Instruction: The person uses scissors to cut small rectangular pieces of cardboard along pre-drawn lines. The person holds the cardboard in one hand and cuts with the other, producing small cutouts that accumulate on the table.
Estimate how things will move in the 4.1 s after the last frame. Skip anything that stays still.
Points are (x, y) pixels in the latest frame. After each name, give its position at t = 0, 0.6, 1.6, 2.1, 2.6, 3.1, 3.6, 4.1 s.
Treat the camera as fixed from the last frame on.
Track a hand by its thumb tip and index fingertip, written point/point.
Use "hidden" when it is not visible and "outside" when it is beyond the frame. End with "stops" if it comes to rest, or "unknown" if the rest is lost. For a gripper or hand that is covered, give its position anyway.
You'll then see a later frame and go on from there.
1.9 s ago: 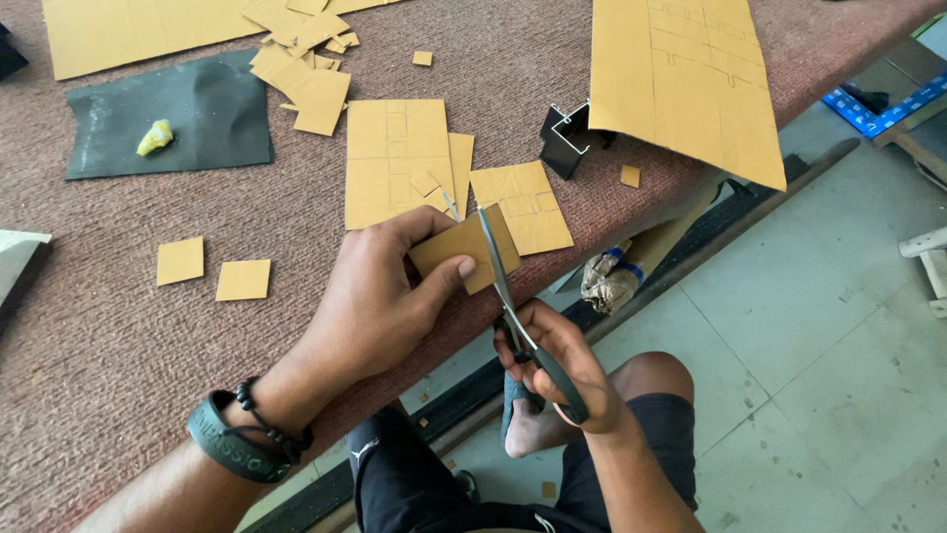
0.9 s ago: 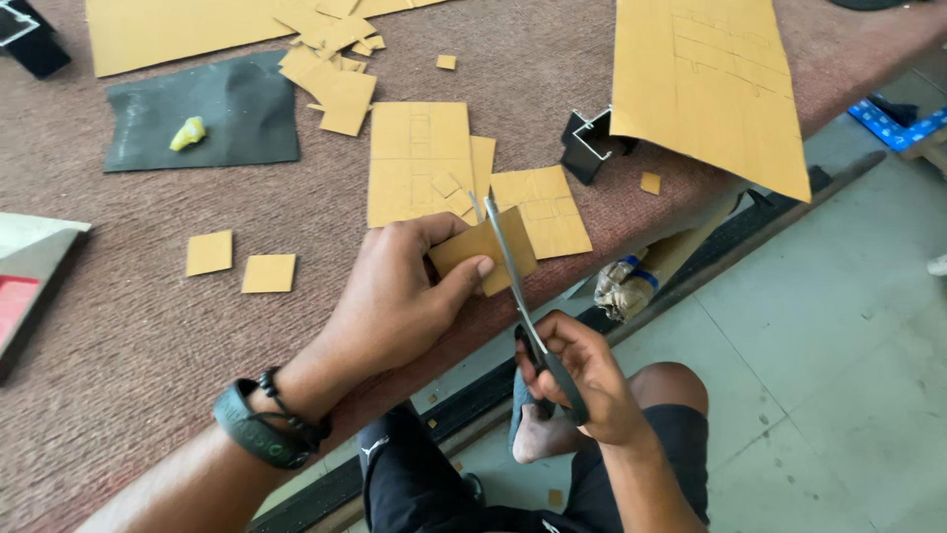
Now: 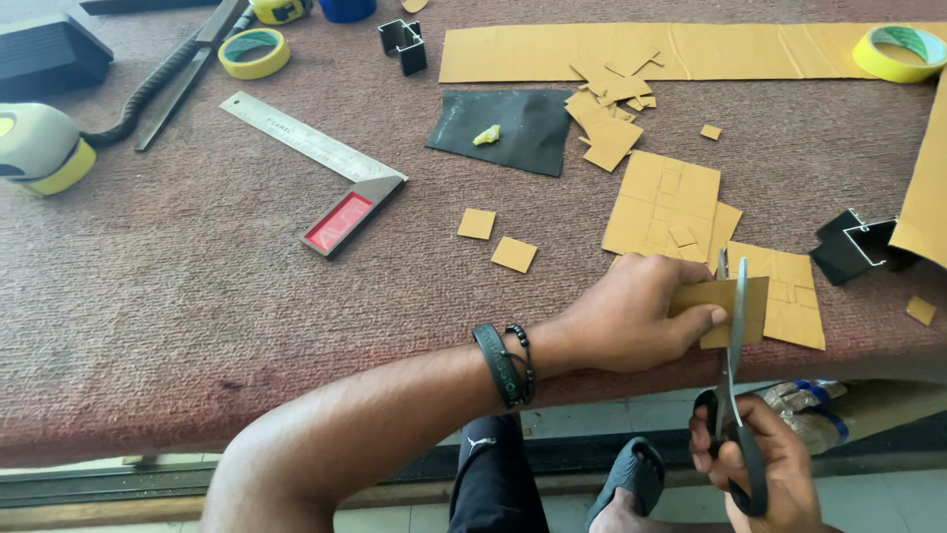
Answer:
black-handled scissors: (729, 382) (723, 393) (736, 392) (731, 387) (748, 395) (740, 393) (740, 393) (731, 393)
left hand: (719, 312)/(693, 317) (718, 313)/(678, 324) (719, 324)/(671, 328) stops
right hand: (725, 442)/(706, 419) (719, 448)/(701, 425) (753, 451)/(704, 411) (735, 449)/(704, 417) (764, 458)/(714, 410) (755, 454)/(706, 407) (758, 454)/(707, 408) (732, 458)/(705, 425)

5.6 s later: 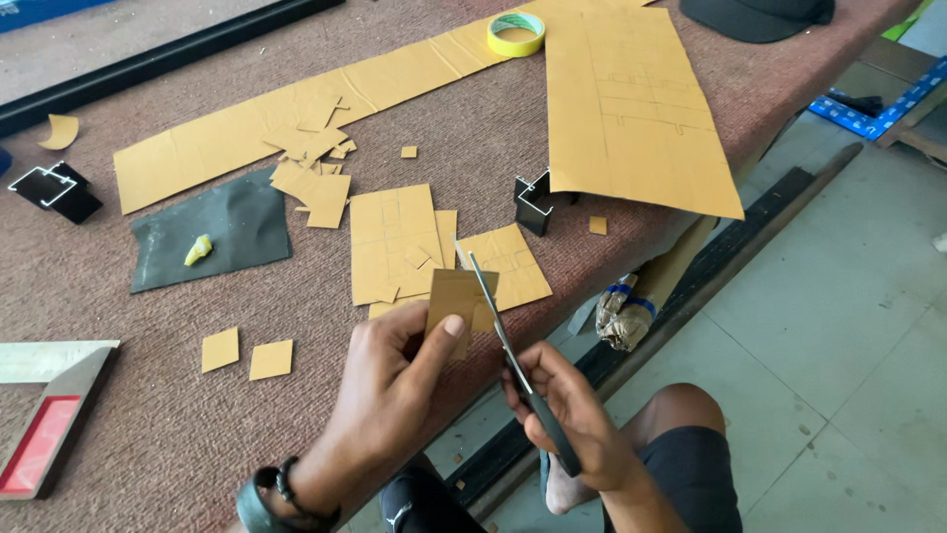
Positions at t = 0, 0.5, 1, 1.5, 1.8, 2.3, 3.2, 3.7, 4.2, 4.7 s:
black-handled scissors: (512, 360) (524, 373) (530, 373) (499, 380) (507, 380) (501, 374) (503, 381) (503, 380) (504, 378) (511, 373)
small rectangular cardboard piece: (459, 306) (479, 317) (493, 337) (464, 344) (468, 347) (466, 344) (466, 340) (464, 340) (423, 305) (373, 289)
left hand: (459, 319)/(429, 364) (478, 346)/(469, 405) (493, 364)/(485, 418) (459, 321)/(440, 364) (467, 330)/(450, 382) (465, 328)/(450, 376) (464, 325)/(449, 370) (463, 328)/(451, 363) (420, 293)/(435, 312) (386, 275)/(388, 265)
right hand: (526, 419)/(507, 381) (533, 425)/(518, 383) (550, 419)/(513, 382) (521, 436)/(494, 391) (514, 433)/(497, 394) (508, 434)/(495, 397) (508, 431)/(501, 403) (503, 431)/(501, 402) (514, 443)/(509, 413) (513, 432)/(514, 414)

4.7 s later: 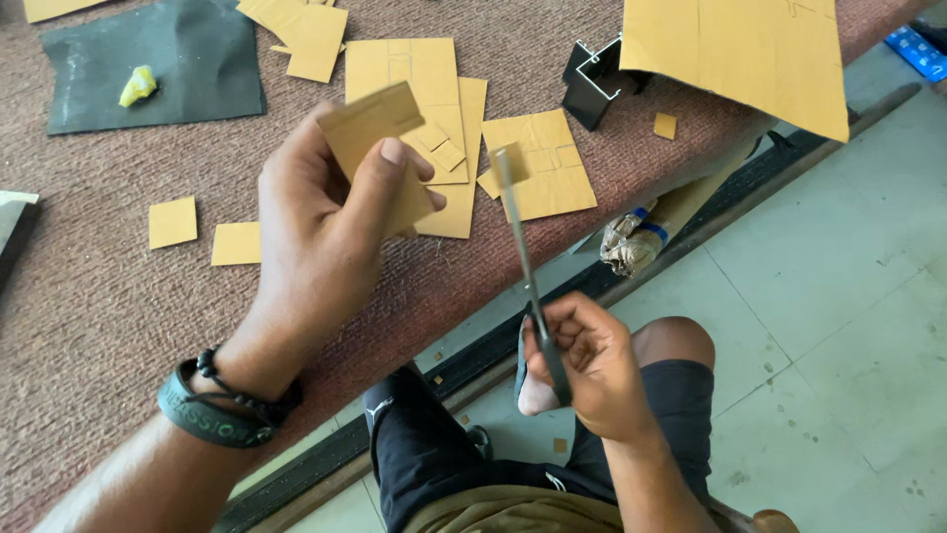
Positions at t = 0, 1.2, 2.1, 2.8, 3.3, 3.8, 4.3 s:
black-handled scissors: (531, 289) (546, 307) (508, 290) stops
small rectangular cardboard piece: (377, 160) (470, 154) (483, 181) (487, 184) (486, 185) (489, 182) (491, 194)
left hand: (397, 139)/(399, 129) (459, 200)/(451, 218) (470, 219)/(461, 242) (472, 223)/(463, 247) (473, 225)/(465, 247) (471, 216)/(468, 238) (466, 236)/(467, 259)
right hand: (526, 355)/(528, 335) (547, 373)/(546, 339) (525, 354)/(507, 314) (523, 358)/(506, 319) (524, 355)/(505, 322) stops

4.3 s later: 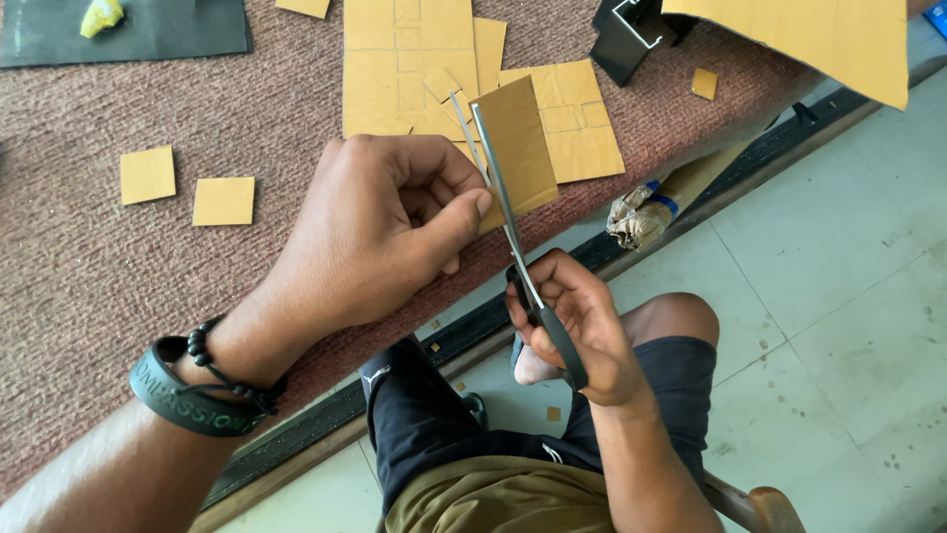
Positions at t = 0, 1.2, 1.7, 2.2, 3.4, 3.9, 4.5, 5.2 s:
black-handled scissors: (519, 261) (517, 261) (520, 263) (519, 264) (562, 308) (528, 348) (509, 370) (661, 378)
small rectangular cardboard piece: (511, 151) (516, 165) (518, 168) (518, 160) (420, 86) outside outside outside
square cardboard piece with drawn lines: (565, 123) (565, 123) (565, 123) (565, 123) (565, 123) (565, 123) (565, 123) (508, 66)
left hand: (480, 199)/(481, 225) (486, 213)/(488, 237) (491, 213)/(486, 239) (492, 206)/(486, 227) (380, 68)/(366, 100) outside (573, 179)/outside (544, 158)/(505, 37)
right hand: (535, 339)/(519, 302) (530, 345)/(514, 299) (532, 346)/(518, 301) (528, 346)/(510, 301) (579, 375)/(549, 338) unknown

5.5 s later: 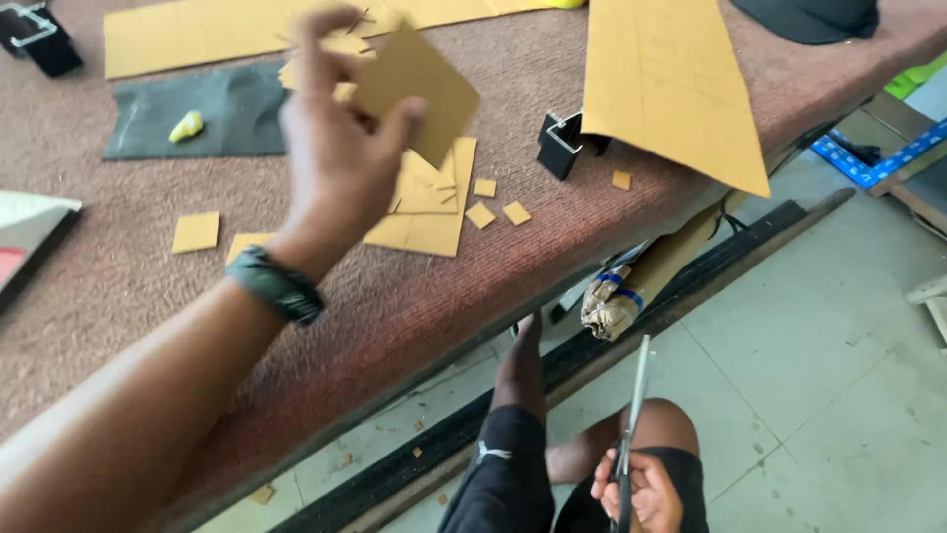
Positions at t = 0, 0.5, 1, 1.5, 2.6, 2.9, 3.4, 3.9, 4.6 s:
black-handled scissors: (626, 441) (533, 372) (517, 292) (501, 325) (496, 318) (498, 320) (491, 307) (501, 324) (498, 325)
square cardboard piece with drawn lines: (416, 92) (390, 116) (451, 190) (458, 206) (461, 207) (468, 213) (462, 209) (469, 228) (475, 243)
left hand: (417, 110)/(379, 64) (377, 160)/(385, 171) (445, 235)/(442, 257) (454, 246)/(456, 271) (459, 267)/(457, 292) (464, 272)/(462, 297) (461, 267)/(455, 298) (444, 249)/(425, 300) (449, 254)/(411, 299)
right hand: (607, 486)/(611, 456) (539, 421)/(514, 377) (520, 350)/(508, 313) (525, 366)/(496, 341) (501, 369)/(484, 341) (513, 371)/(488, 345) (504, 367)/(485, 352) (515, 380)/(490, 357) (503, 382)/(482, 363)

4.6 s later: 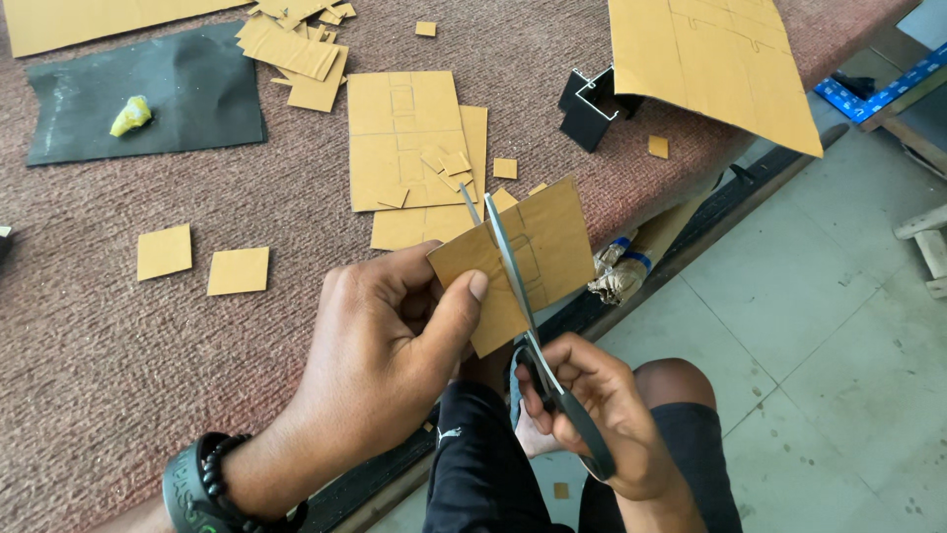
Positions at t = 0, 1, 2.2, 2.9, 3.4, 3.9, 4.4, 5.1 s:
black-handled scissors: (534, 341) (538, 346) (550, 393) (579, 402) (587, 401) (554, 353) (548, 344) (543, 344)
square cardboard piece with drawn lines: (512, 264) (525, 285) (449, 224) (440, 232) (454, 238) (485, 294) (480, 290) (484, 297)
left hand: (478, 275)/(440, 333) (491, 299)/(451, 348) (456, 244)/(460, 222) (455, 254)/(465, 241) (467, 255)/(485, 221) (501, 310)/(472, 334) (497, 303)/(490, 314) (491, 288)/(474, 330)
right hand: (554, 414)/(518, 380) (554, 406)/(520, 370) (554, 451)/(541, 406) (596, 446)/(562, 417) (620, 459)/(569, 417) (580, 422)/(536, 375) (575, 420)/(532, 375) (560, 418)/(529, 381)

